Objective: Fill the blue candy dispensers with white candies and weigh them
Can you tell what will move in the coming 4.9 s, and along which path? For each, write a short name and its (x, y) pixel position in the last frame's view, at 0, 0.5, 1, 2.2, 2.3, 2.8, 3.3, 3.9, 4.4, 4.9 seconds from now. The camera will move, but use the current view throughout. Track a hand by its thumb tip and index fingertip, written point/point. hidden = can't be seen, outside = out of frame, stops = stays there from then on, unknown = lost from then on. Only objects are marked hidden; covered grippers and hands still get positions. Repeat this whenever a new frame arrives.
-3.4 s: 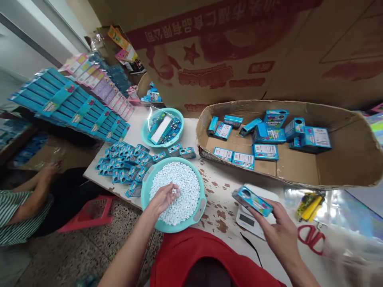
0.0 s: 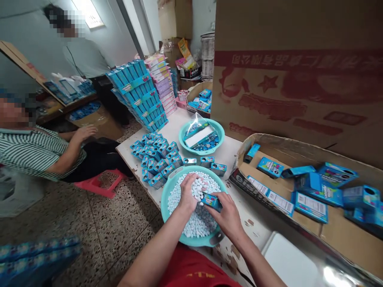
blue candy dispenser: (211, 201) (207, 197) (206, 198) (219, 197) (219, 195) (205, 201) stops
left hand: (197, 174)/(197, 178) (197, 172)/(197, 178) (200, 173)/(198, 177) (206, 193)/(204, 190) (203, 192)/(200, 192) (191, 174)/(191, 177) (193, 170)/(191, 176) (197, 171)/(196, 176) (199, 173)/(199, 178) (200, 174)/(200, 179)
right hand: (207, 204)/(210, 196) (205, 202)/(207, 194) (204, 200)/(207, 191) (220, 198)/(223, 190) (218, 198)/(220, 191) (204, 202)/(205, 193) stops

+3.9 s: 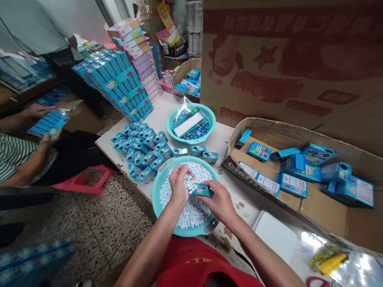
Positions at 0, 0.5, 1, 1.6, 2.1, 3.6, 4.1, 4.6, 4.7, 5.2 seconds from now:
blue candy dispenser: (201, 190) (200, 192) (199, 191) (250, 213) (286, 236) stops
blue candy dispenser: (285, 153) (285, 153) (285, 153) (285, 153) (285, 153) (275, 165) (289, 163) (201, 191) stops
left hand: (188, 165)/(187, 170) (191, 167)/(190, 172) (192, 168)/(192, 174) (198, 177)/(195, 170) (203, 183)/(198, 179) (187, 175)/(189, 177) (186, 174)/(187, 175) (186, 166)/(187, 172) stops
right hand: (198, 195)/(199, 185) (198, 195)/(200, 185) (197, 194)/(199, 186) (257, 221)/(261, 212) (314, 200)/(325, 193) (268, 172)/(259, 166) (287, 164)/(294, 158) (198, 197)/(201, 186) (196, 197)/(198, 187) (195, 197)/(196, 187)

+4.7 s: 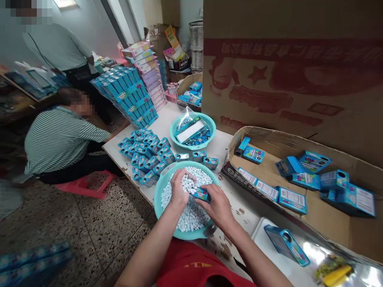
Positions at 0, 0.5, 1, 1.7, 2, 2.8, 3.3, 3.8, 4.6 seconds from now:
blue candy dispenser: (200, 194) (199, 195) (200, 190) (201, 190) (207, 189) (218, 192) (200, 197) (200, 192) (199, 193)
left hand: (187, 169)/(187, 174) (188, 168)/(188, 176) (188, 168)/(192, 176) (191, 168)/(193, 170) (185, 168)/(188, 170) (195, 182)/(192, 185) (189, 172)/(188, 174) (190, 169)/(188, 171) (191, 168)/(190, 175)
right hand: (196, 199)/(198, 189) (195, 199)/(196, 189) (197, 195)/(198, 186) (198, 194)/(199, 185) (206, 195)/(209, 185) (215, 194)/(219, 187) (199, 201)/(200, 191) (198, 197)/(199, 188) (199, 197)/(198, 188)

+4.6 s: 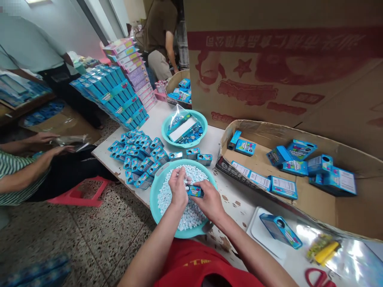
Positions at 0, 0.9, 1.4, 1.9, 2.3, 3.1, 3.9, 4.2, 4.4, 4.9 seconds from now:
blue candy dispenser: (281, 230) (281, 230) (281, 230) (281, 230) (264, 207) (226, 202) (223, 200) (225, 204) (225, 203) (307, 257)
blue candy dispenser: (194, 191) (221, 216) (348, 264) (332, 270) (290, 232) (285, 227) stops
right hand: (194, 195)/(193, 186) (226, 222)/(230, 210) (363, 270)/(377, 268) (351, 278)/(359, 276) (304, 238)/(310, 235) (226, 207)/(228, 198) (221, 203)/(224, 195) (223, 207)/(231, 200) (228, 211)/(235, 202) (322, 269)/(326, 259)

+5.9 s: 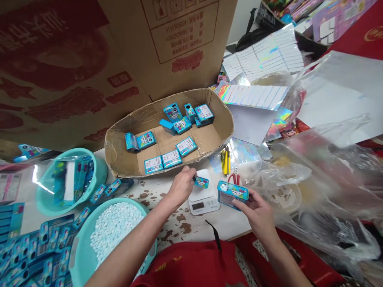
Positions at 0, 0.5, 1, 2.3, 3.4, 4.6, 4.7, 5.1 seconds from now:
blue candy dispenser: (233, 194) (233, 194) (230, 196) (224, 191) (232, 192) (218, 189) (219, 188) (205, 188)
blue candy dispenser: (200, 182) (200, 182) (200, 182) (200, 182) (200, 182) (197, 182) (196, 183) (173, 201)
left hand: (191, 180)/(196, 179) (173, 194)/(172, 191) (180, 193)/(185, 193) (126, 233)/(124, 232) (191, 179)/(194, 179) (188, 186)/(191, 183) (184, 187)/(187, 186) (162, 207)/(165, 208)
right hand: (234, 199)/(238, 190) (233, 198)/(238, 190) (230, 200)/(235, 192) (223, 197)/(229, 189) (233, 196)/(238, 187) (218, 195)/(225, 187) (216, 194)/(223, 186) (197, 204)/(207, 186)

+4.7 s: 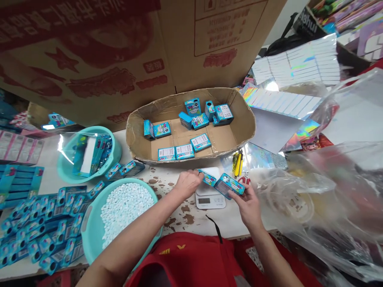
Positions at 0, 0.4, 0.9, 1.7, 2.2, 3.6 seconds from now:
blue candy dispenser: (230, 187) (215, 184) (215, 184) (215, 184) (215, 184) hidden
blue candy dispenser: (206, 178) (183, 190) (173, 207) (161, 211) (165, 225) outside
left hand: (196, 179)/(199, 179) (175, 193)/(176, 195) (145, 192)/(162, 198) (141, 199)/(147, 202) (146, 194)/(147, 192) outside
right hand: (229, 191)/(235, 185) (208, 196)/(220, 181) (169, 216)/(170, 204) (156, 220)/(158, 208) (162, 239)/(163, 217) unknown

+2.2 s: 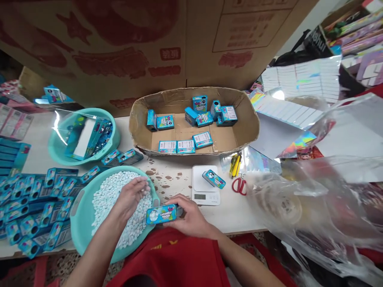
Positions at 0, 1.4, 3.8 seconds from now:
blue candy dispenser: (164, 214) outside hidden
left hand: (147, 182)/(147, 180) outside unknown

